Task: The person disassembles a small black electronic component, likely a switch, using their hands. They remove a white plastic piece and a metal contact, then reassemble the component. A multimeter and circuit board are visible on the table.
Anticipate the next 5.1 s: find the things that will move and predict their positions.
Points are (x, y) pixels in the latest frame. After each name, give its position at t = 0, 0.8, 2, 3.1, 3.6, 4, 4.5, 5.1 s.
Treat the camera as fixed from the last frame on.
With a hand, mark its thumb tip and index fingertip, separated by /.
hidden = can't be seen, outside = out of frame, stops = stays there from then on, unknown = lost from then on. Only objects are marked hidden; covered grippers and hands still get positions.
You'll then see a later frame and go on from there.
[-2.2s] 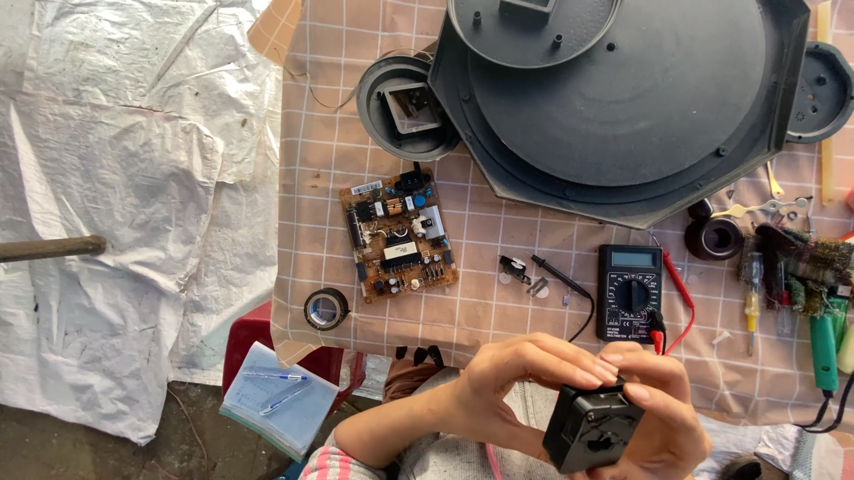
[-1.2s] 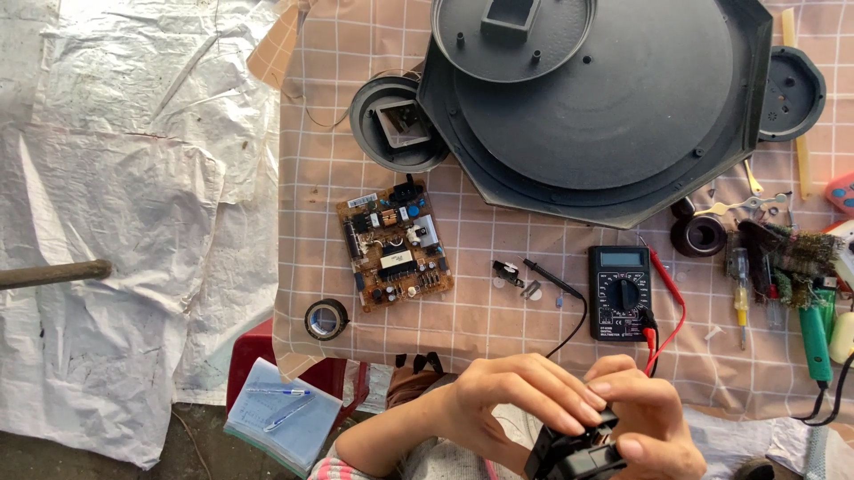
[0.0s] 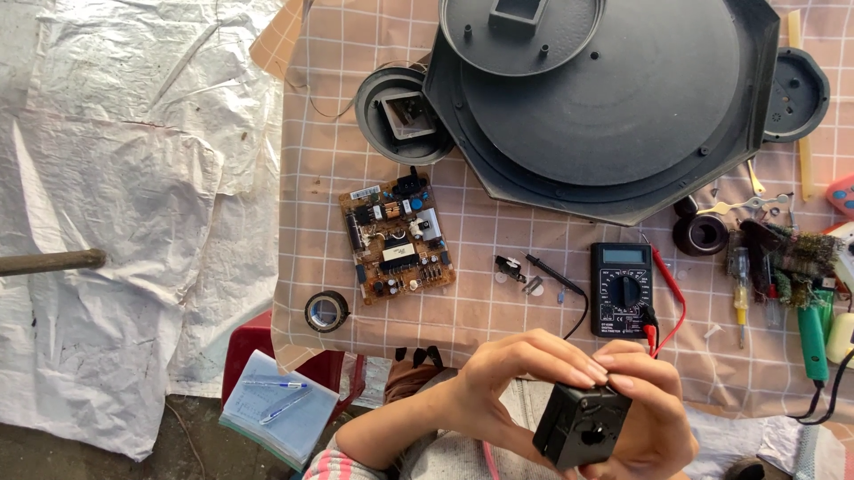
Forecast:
small black plastic clock movement case: (582, 424) (584, 425) (574, 333) (571, 382) (560, 355) (557, 365) (556, 364) (559, 381)
left hand: (561, 476)/(578, 382) (557, 476)/(582, 376) (592, 371)/(568, 301) (553, 385)/(584, 349) (542, 330)/(574, 343) (541, 336)/(577, 354) (550, 333)/(577, 365) (559, 397)/(572, 343)
right hand: (594, 468)/(620, 383) (594, 472)/(617, 382) (558, 367)/(592, 319) (603, 355)/(607, 340) (591, 337)/(591, 329) (592, 352)/(601, 346) (584, 342)/(592, 345) (587, 342)/(589, 349)

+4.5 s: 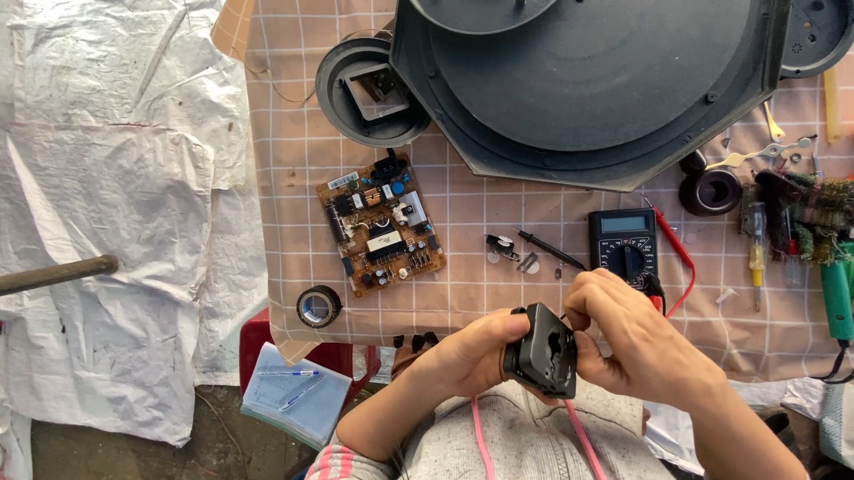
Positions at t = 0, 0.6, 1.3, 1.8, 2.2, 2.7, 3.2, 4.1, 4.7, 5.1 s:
small black plastic clock movement case: (542, 351) (542, 371) (544, 348) (548, 348) (562, 349) (568, 353) (579, 377) (585, 386) (571, 372) (579, 379)
left hand: (533, 319)/(566, 349) (538, 392)/(556, 330) (555, 381)/(549, 307) (558, 379)/(559, 307) (576, 396)/(577, 303) (586, 405)/(582, 307) (583, 409)/(597, 337) (593, 429)/(596, 348) (593, 409)/(580, 338) (586, 409)/(585, 350)
right hand: (570, 326)/(580, 328) (571, 329)/(574, 334) (572, 318)/(572, 314) (585, 319)/(583, 316) (604, 324)/(605, 315) (611, 332)/(616, 323) (605, 361)/(613, 358) (607, 369)/(615, 365) (595, 384)/(580, 305) (597, 397)/(562, 298)

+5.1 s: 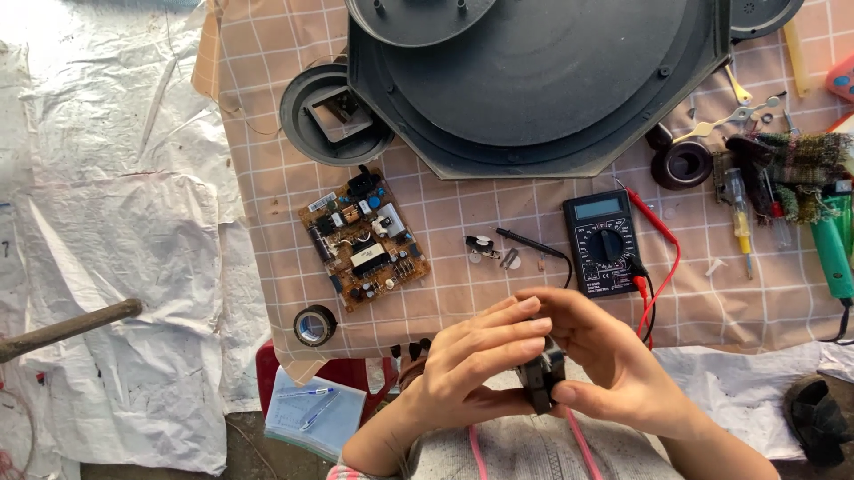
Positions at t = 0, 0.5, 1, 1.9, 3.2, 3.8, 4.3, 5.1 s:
small black plastic clock movement case: (540, 373) (547, 383) (540, 368) (548, 369) (540, 369) (532, 356) (529, 357) (528, 316)
left hand: (549, 403)/(537, 345) (557, 403)/(555, 422) (509, 432)/(497, 312) (532, 433)/(513, 324) (543, 423)/(516, 322) (539, 411)/(521, 309) (532, 409)/(520, 307) (515, 318)/(531, 270)
right hand: (557, 389)/(525, 295) (550, 426)/(541, 337) (566, 411)/(548, 322) (567, 408)/(558, 316) (566, 396)/(554, 314) (553, 396)/(549, 312) (553, 399)/(548, 308) (526, 374)/(534, 259)

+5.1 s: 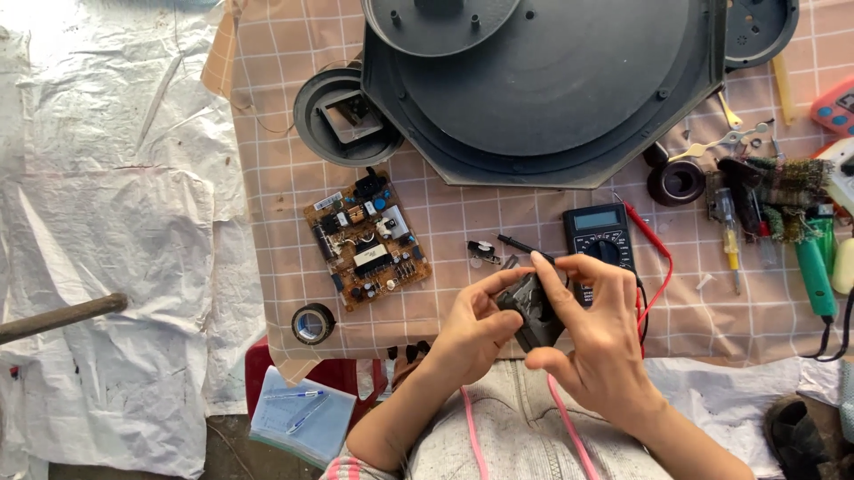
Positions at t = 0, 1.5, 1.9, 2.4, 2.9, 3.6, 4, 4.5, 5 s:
small black plastic clock movement case: (532, 313) (548, 348) (549, 345) (548, 342) (545, 337) (534, 325) (540, 330) (534, 325) (518, 328)
left hand: (520, 315)/(534, 272) (556, 383)/(547, 299) (547, 365)/(547, 312) (529, 349)/(530, 308) (523, 330)/(536, 289) (552, 355)/(549, 290) (554, 360)/(553, 290) (542, 346)/(548, 282) (505, 333)/(534, 315)
right hand: (532, 367)/(541, 258) (550, 376)/(555, 319) (542, 364)/(560, 318) (526, 379)/(565, 309) (520, 369)/(553, 308) (521, 349)/(538, 297) (526, 352)/(534, 297) (510, 338)/(521, 294) (488, 333)/(509, 280)

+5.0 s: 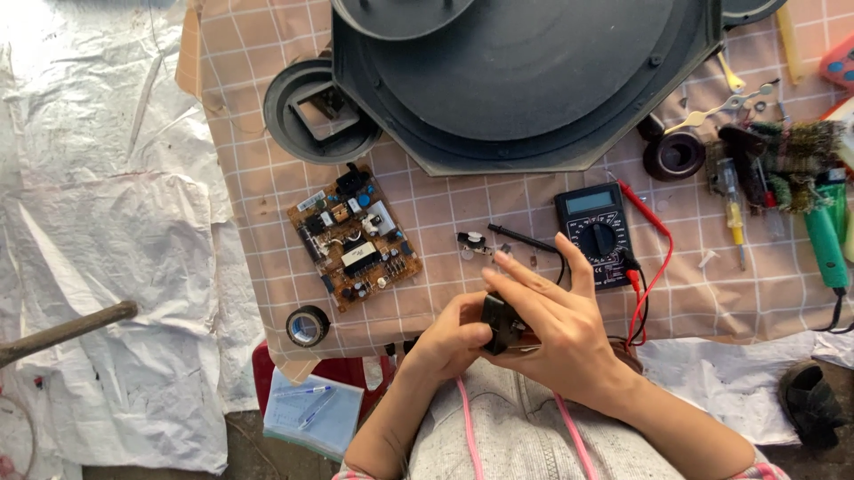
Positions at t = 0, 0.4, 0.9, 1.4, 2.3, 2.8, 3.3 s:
small black plastic clock movement case: (503, 324) (497, 330) (508, 350) (524, 327) (517, 346) (516, 353) (502, 363)
left hand: (489, 331)/(523, 307) (502, 347)/(528, 306) (527, 378)/(506, 301) (530, 345)/(505, 296) (507, 390)/(494, 338) (510, 390)/(494, 350) (507, 401)/(518, 320)
right hand: (472, 332)/(489, 277) (469, 358)/(489, 287) (545, 461)/(530, 305) (525, 347)/(539, 314) (552, 358)/(536, 314) (553, 353)/(529, 321) (545, 355)/(530, 328)

